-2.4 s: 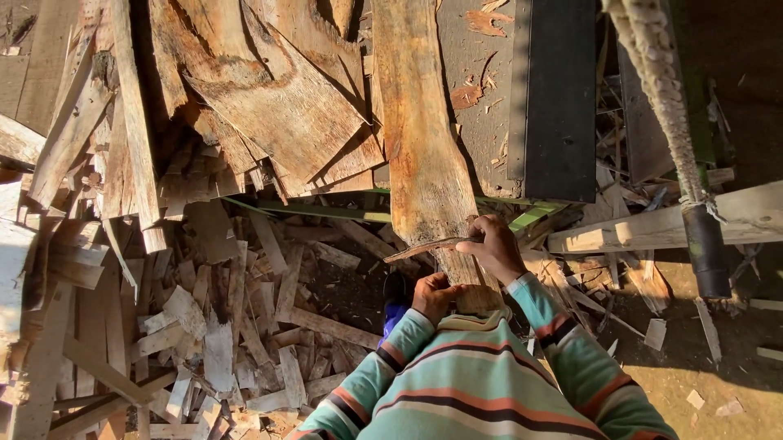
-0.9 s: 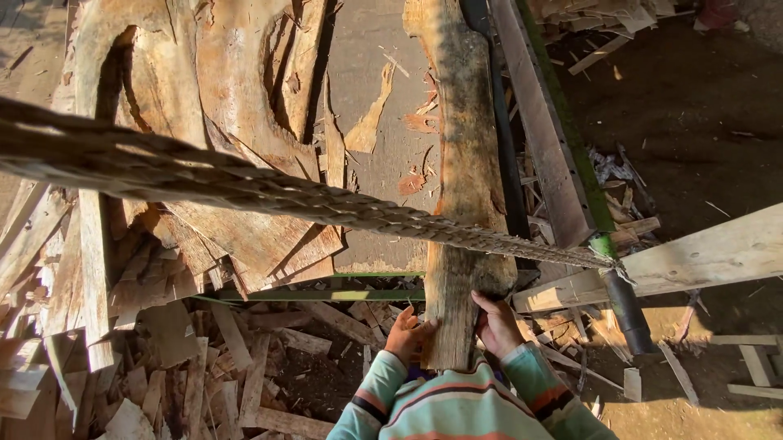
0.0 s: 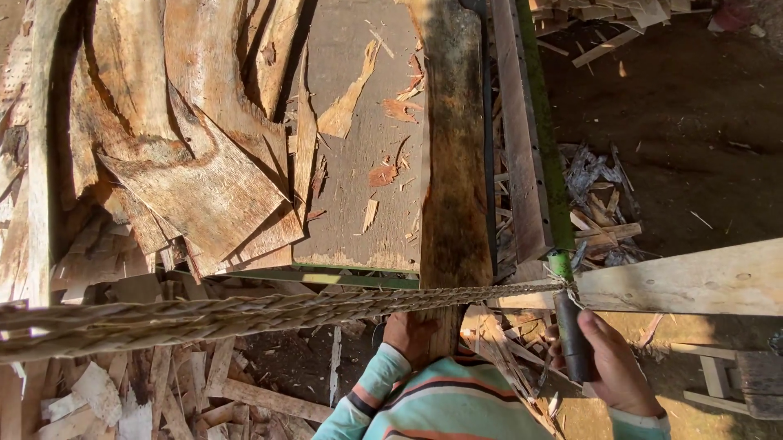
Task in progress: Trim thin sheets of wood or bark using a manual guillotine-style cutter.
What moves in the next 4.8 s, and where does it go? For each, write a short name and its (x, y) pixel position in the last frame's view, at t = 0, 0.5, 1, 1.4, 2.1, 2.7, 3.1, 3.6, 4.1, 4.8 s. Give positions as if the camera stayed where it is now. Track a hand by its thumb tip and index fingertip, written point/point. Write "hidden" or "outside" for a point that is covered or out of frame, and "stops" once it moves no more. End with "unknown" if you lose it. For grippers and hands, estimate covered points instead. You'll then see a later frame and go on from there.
long narrow wood sheet: (455, 159) (473, 199) (471, 203) (486, 207) (478, 184) (462, 164) (463, 158) (473, 162) (464, 164) (472, 164)
green cutter blade lever with black handle: (538, 171) (559, 205) (559, 205) (559, 205) (559, 205) (535, 189) (533, 189) (538, 188) (537, 181) (549, 165)
small wood offcut: hidden hidden hidden (423, 288) (277, 304) hidden hidden hidden hidden hidden
left hand: (434, 325)/(432, 308) (418, 290)/(441, 298) (429, 304)/(443, 302) (413, 295)/(421, 289) (392, 310)/(385, 293) (443, 303)/(445, 279) (445, 285)/(447, 264) (450, 288)/(448, 271) (442, 287)/(441, 272) (449, 285)/(447, 270)
right hand: (585, 312)/(554, 314) (480, 327)/(477, 321) (478, 324)/(473, 324) (487, 309)/(495, 317) (483, 322)/(489, 322) (553, 343)/(555, 330) (551, 343)/(560, 322) (555, 346)/(564, 331) (560, 348)/(568, 325) (563, 343)/(575, 324)

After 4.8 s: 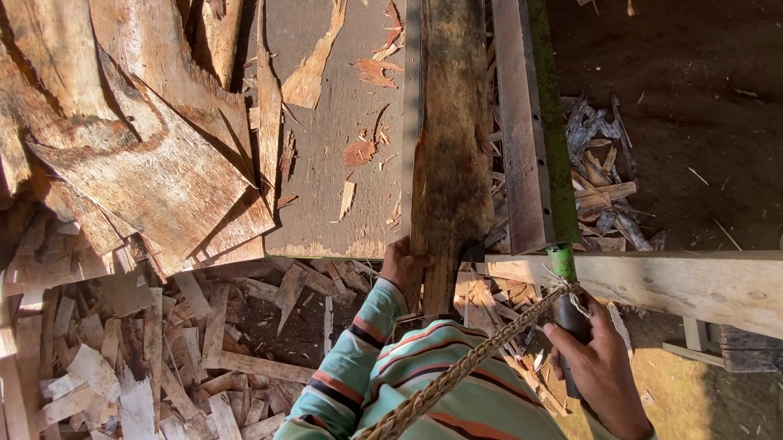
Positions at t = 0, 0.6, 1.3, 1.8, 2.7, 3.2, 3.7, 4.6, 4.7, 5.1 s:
long narrow wood sheet: (453, 122) (457, 130) (428, 139) (414, 176) (414, 149) (425, 149) (406, 139) (413, 154) (412, 151) (417, 155)
green cutter blade lever with black handle: (538, 165) (556, 146) (524, 185) (478, 286) (478, 286) (478, 286) (478, 286) (515, 189) (514, 188) (510, 195)
left hand: (431, 257)/(428, 240) (431, 253)/(431, 235) (391, 282)/(393, 268) (364, 317)/(369, 299) (365, 312)/(369, 301) (407, 312)/(413, 277) (384, 221)/(399, 208) (395, 245)/(393, 239) (397, 245)/(395, 233) (404, 252)/(390, 218)
right hand: (547, 324)/(560, 301) (546, 323)/(557, 305) (512, 321)/(536, 305) (488, 303)/(476, 300) (465, 319)/(468, 312) (445, 262)/(446, 267) (382, 295)/(388, 259) (567, 325)/(540, 304) (573, 326)/(546, 310) (535, 341)/(538, 337)

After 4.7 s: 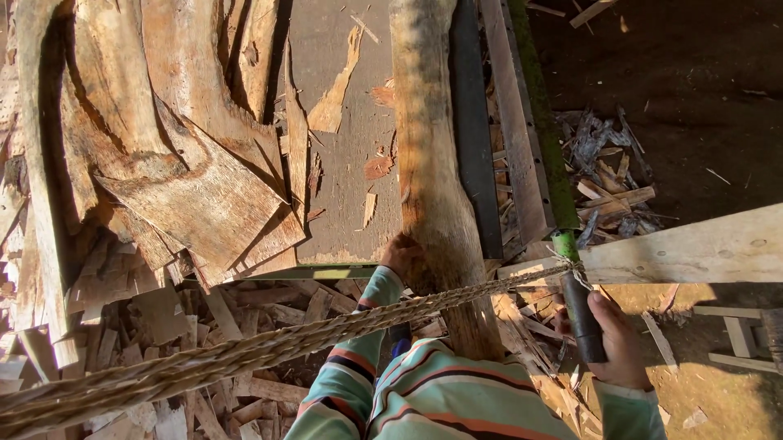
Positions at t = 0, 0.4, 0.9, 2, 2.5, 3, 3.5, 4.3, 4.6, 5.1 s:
long narrow wood sheet: (431, 159) (435, 163) (443, 161) (452, 146) (448, 141) (450, 134) (452, 135) (446, 124) (448, 121) (452, 134)
green cutter blade lever with black handle: (535, 153) (532, 153) (530, 148) (547, 141) (547, 140) (547, 138) (539, 134) (494, 133) (496, 132) (505, 148)
left hand: (421, 246)/(418, 236) (428, 252)/(413, 222) (438, 264)/(423, 230) (445, 220)/(434, 194) (444, 216)/(430, 192) (441, 203)/(424, 179) (444, 202)/(430, 179) (443, 198)/(425, 173) (441, 194)/(426, 166) (440, 187)/(428, 158)
right hand: (597, 295)/(569, 286) (562, 312)/(565, 310) (574, 308)/(572, 302) (577, 305)/(573, 302) (579, 303)/(576, 301) (582, 304)/(581, 297) (572, 299)/(575, 293) (527, 298)/(531, 292) (531, 295)/(538, 291) (529, 300)/(540, 295)

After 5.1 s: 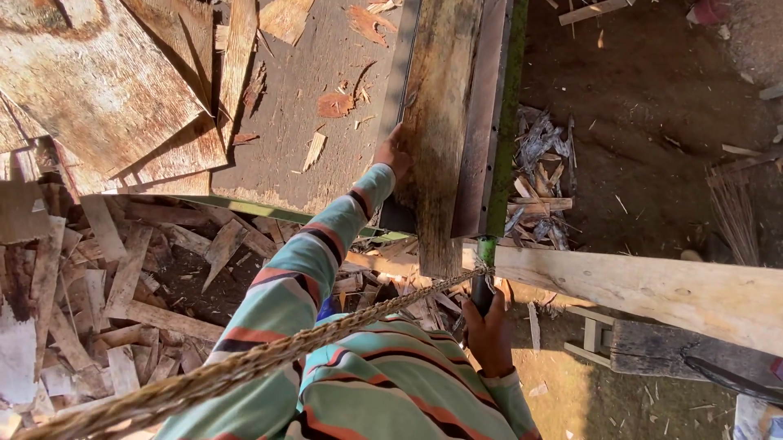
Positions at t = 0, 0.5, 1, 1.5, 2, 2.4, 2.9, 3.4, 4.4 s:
long narrow wood sheet: (438, 104) (440, 102) (429, 122) (427, 159) (420, 162) (421, 122) (393, 92) (328, 147) (194, 144)
green cutter blade lever with black handle: (492, 141) (483, 135) (504, 166) (515, 192) (515, 192) (515, 192) (524, 153) (535, 144) (523, 160)
thin wood edge strip: hidden hidden (453, 181) (458, 233) (449, 327) (468, 377) hidden hidden hidden
left hand: (410, 158)/(406, 123) (413, 148)/(407, 114) (402, 162)/(397, 137) (396, 209)/(389, 203) (385, 208)/(383, 201) (383, 199)/(382, 192) (341, 162)/(345, 142) (195, 205)/(203, 189) (123, 165)/(130, 174)
right hand: (467, 302)/(479, 299) (448, 295)/(463, 289) (479, 310)/(483, 305) (436, 281)/(433, 273) (448, 321)/(449, 319) (449, 380)/(461, 385) (540, 295)/(504, 289) (523, 301)/(521, 303) (495, 307)/(509, 295)

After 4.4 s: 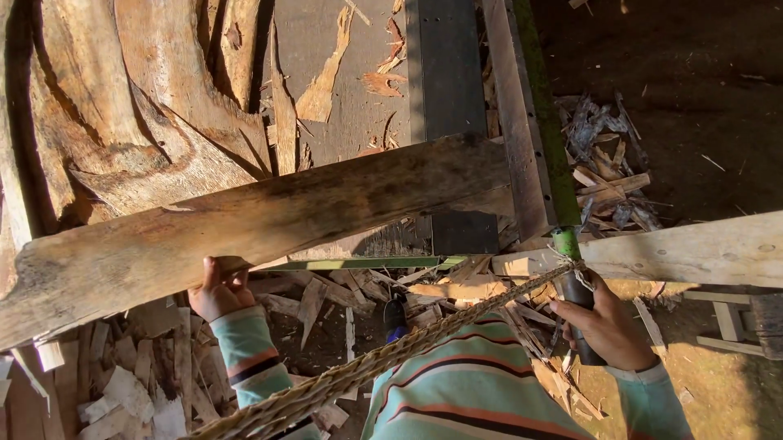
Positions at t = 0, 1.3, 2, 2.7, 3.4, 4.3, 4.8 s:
long narrow wood sheet: (251, 226) (245, 207) (267, 198) (324, 115) (296, 235) (247, 184) (289, 180)
green cutter blade lever with black handle: (536, 153) (521, 156) (531, 133) (531, 133) (523, 160) (517, 159) (549, 158)
left hand: (204, 259)/(210, 264) (188, 229)/(196, 231) (214, 179)/(216, 180) (281, 84)/(280, 83) (341, 218)/(339, 213) (269, 208)/(251, 210) (278, 203)/(266, 205)
right hand: (551, 300)/(564, 285) (534, 308)/(557, 306) (465, 302)/(483, 261) (484, 289)/(480, 283) (547, 319)/(562, 307) (531, 307)/(546, 304) (575, 301)/(598, 291)

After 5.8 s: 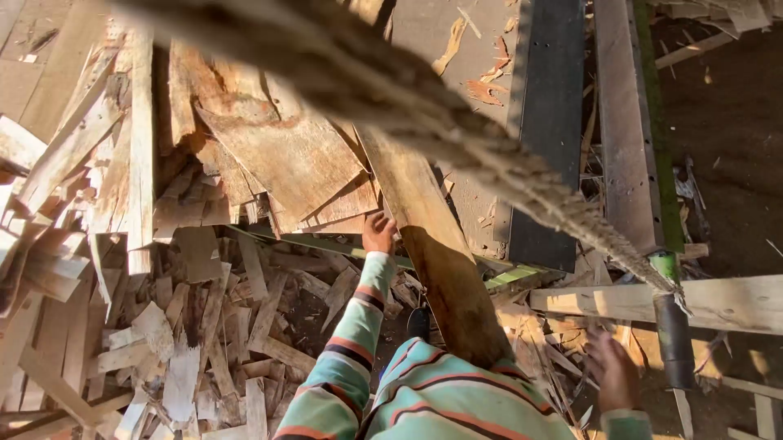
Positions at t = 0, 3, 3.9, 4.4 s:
long narrow wood sheet: (428, 238) outside stops
wide wood sheet with curved notch: (294, 159) (294, 159) (272, 175) (315, 215)
long curved pale wood strip: (142, 122) (142, 122) (116, 123) (98, 136)
left hand: (390, 222)/(381, 213) (152, 299)/(188, 276) (141, 270)/(148, 264) (246, 224)/(241, 211)
right hand: (612, 333)/(595, 326) (445, 359)/(442, 343) (313, 203)/(326, 197) (364, 256)/(383, 243)

